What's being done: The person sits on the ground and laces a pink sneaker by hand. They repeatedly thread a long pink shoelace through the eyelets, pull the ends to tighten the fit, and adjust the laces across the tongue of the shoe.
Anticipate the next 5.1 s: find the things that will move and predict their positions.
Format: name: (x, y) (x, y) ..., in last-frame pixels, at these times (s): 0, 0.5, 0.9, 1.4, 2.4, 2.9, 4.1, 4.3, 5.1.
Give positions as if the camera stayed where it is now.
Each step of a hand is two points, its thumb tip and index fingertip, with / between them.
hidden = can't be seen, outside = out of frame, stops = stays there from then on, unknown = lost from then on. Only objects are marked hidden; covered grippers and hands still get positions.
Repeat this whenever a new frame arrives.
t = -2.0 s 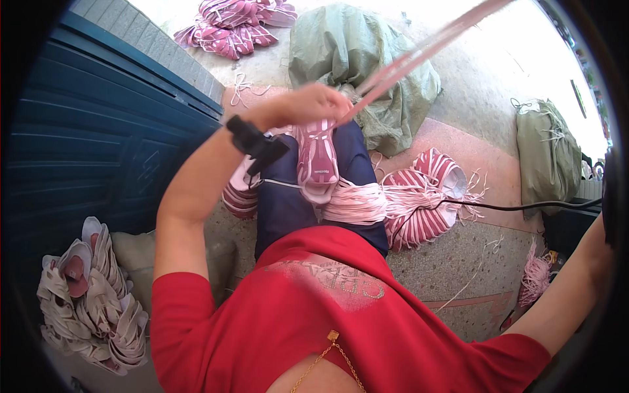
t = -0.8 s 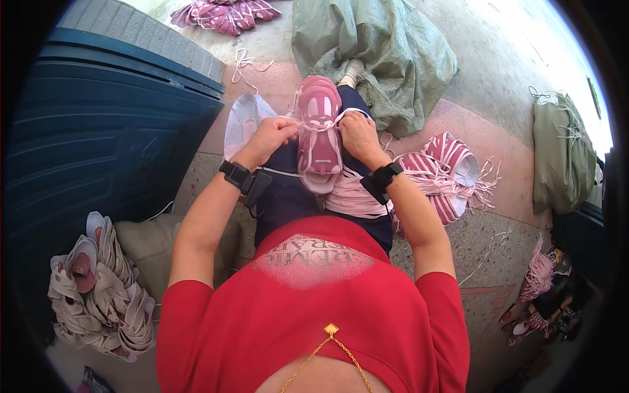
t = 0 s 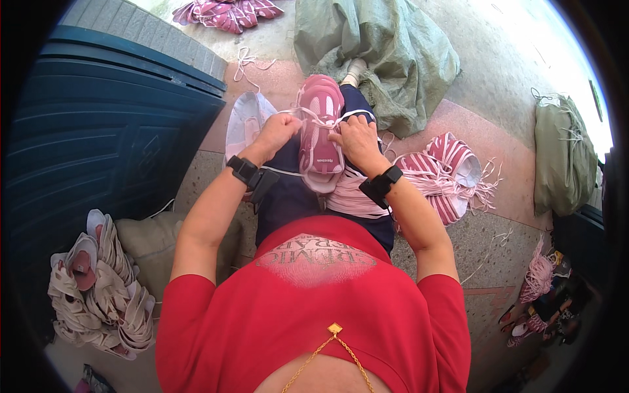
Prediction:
pale pink shoelace: (322, 123) (324, 123) (326, 124) (326, 123) (337, 118) (389, 132) (361, 129) (364, 136) (337, 127)
left hand: (301, 123)/(301, 128) (306, 127)/(301, 128) (317, 135)/(307, 129) (313, 134)/(311, 127) (339, 108)/(334, 97) (319, 125)/(316, 122) (344, 128)/(330, 120) (342, 122)/(330, 114) (320, 123)/(319, 117)
right hand: (334, 134)/(342, 131) (339, 131)/(341, 131) (340, 131)/(338, 128) (340, 129)/(346, 128) (368, 106)/(361, 102) unknown

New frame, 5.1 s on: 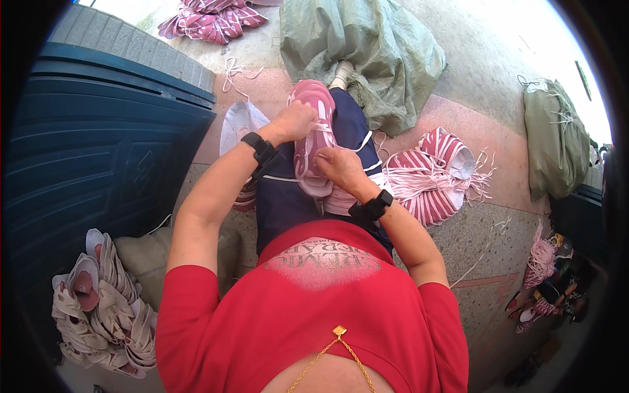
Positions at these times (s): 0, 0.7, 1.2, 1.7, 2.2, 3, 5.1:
pale pink shoelace: (329, 131) (316, 126) (378, 123) (327, 139) (317, 134) (312, 131) (365, 136)
left hand: (312, 128)/(310, 122) (287, 123)/(294, 118) (310, 119)/(312, 114) (152, 70)/(147, 88) (223, 110)/(225, 118) (295, 140)/(292, 140) (299, 121)/(299, 115)
right hand: (317, 159)/(318, 159) (313, 137)/(313, 139) unknown

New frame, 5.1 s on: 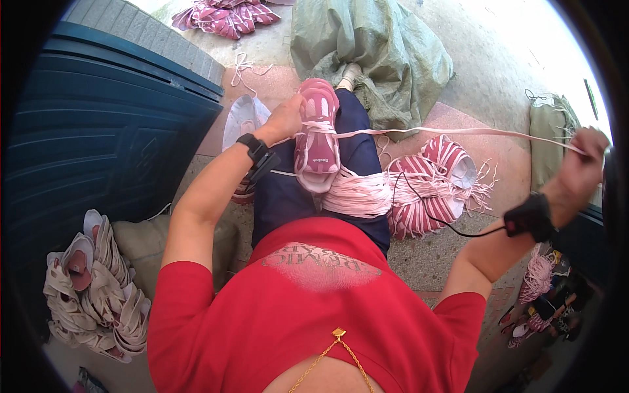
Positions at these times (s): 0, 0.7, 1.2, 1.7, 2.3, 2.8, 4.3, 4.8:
pale pink shoelace: (364, 132) (324, 127) (344, 122) (321, 128) (320, 130) (318, 130) (327, 130) (320, 129)
left hand: (302, 117)/(303, 111) (301, 129)/(297, 131) (297, 120)/(296, 121) (241, 54)/(239, 69) (278, 113)/(280, 121) (298, 139)/(297, 142) (317, 125)/(317, 125) (312, 143)/(310, 140)
right hand: (603, 139)/(604, 147) (311, 139)/(313, 138) (586, 109)/(579, 123) unknown

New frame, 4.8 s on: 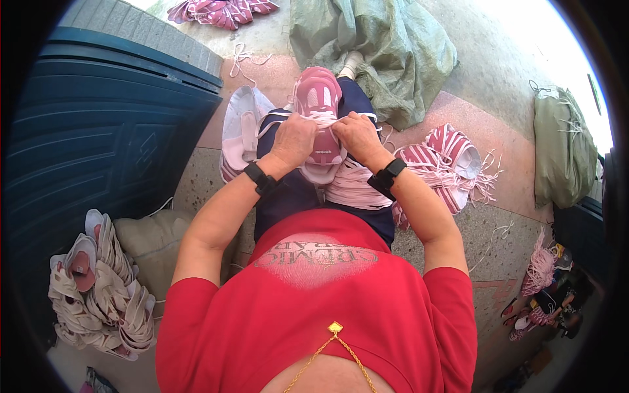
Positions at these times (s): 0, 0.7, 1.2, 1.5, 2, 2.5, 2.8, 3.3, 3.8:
pale pink shoelace: (322, 119) (323, 119) (324, 117) (324, 116) (319, 119) (318, 119) (321, 115) (307, 123) (302, 126)
left hand: (315, 134)/(313, 131) (315, 133)/(316, 129) (315, 132)/(319, 121) (325, 138)/(327, 129) (320, 153)/(323, 146) (307, 137)/(312, 126) (317, 134)/(325, 118) (199, 124)/(197, 122) (120, 159)/(118, 160)
right hand: (339, 135)/(337, 131) (332, 130)/(337, 118) (334, 132)/(333, 121) (340, 117)/(342, 119) (332, 135)/(332, 132) (331, 129)/(329, 123) (337, 125)/(333, 117) (345, 107)/(342, 104) (342, 122)/(340, 121)

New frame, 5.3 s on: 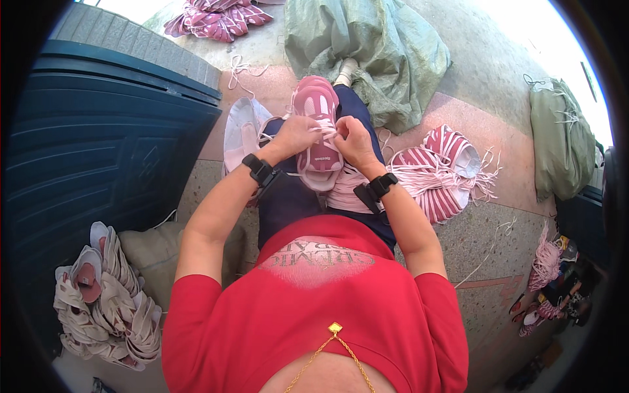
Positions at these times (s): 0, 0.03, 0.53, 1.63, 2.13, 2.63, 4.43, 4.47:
left hand: (321, 134)/(318, 130) (324, 135)/(321, 131) (328, 135)/(324, 131) (276, 107)/(276, 109) (328, 134)/(325, 126) (309, 140)/(314, 134) (311, 126)/(309, 122) (313, 125)/(311, 122)
right hand: (337, 134)/(337, 126) (337, 135)/(338, 126) (337, 137)/(341, 130) (330, 131)/(331, 124) (339, 131)/(342, 130) (327, 134)/(327, 132) (337, 150)/(345, 152) (338, 151)/(345, 154)

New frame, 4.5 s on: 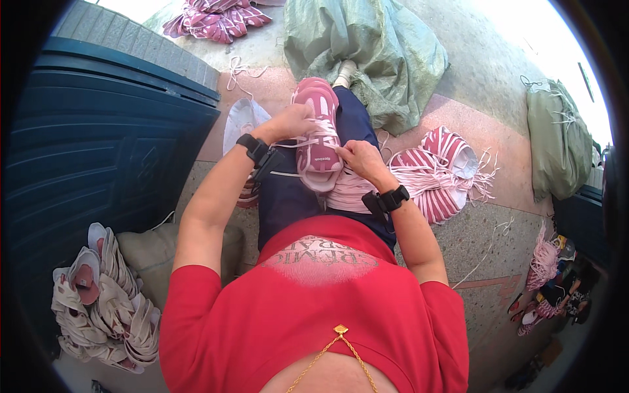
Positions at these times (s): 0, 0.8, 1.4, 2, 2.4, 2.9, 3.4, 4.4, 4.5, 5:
pale pink shoelace: (319, 134) (322, 137) (320, 135) (320, 132) (319, 132) (320, 131) (323, 133) (367, 134) (366, 133) (322, 134)
left hand: (313, 126)/(311, 123) (277, 116)/(278, 118) (129, 102)/(131, 101) (298, 147)/(297, 147) (298, 145)/(294, 146) (309, 146)/(303, 140) (311, 139)/(309, 133) (329, 115)/(335, 104) (322, 116)/(328, 105) (298, 132)/(301, 120)
right hand: (338, 151)/(345, 154) (507, 185)/(505, 178) (410, 148)/(406, 143) (347, 145)/(346, 144) (343, 146)/(343, 145) (339, 145)/(344, 142) (342, 147)/(341, 141) (564, 104)/(554, 85) (541, 94)/(529, 78) (315, 153)/(318, 151)

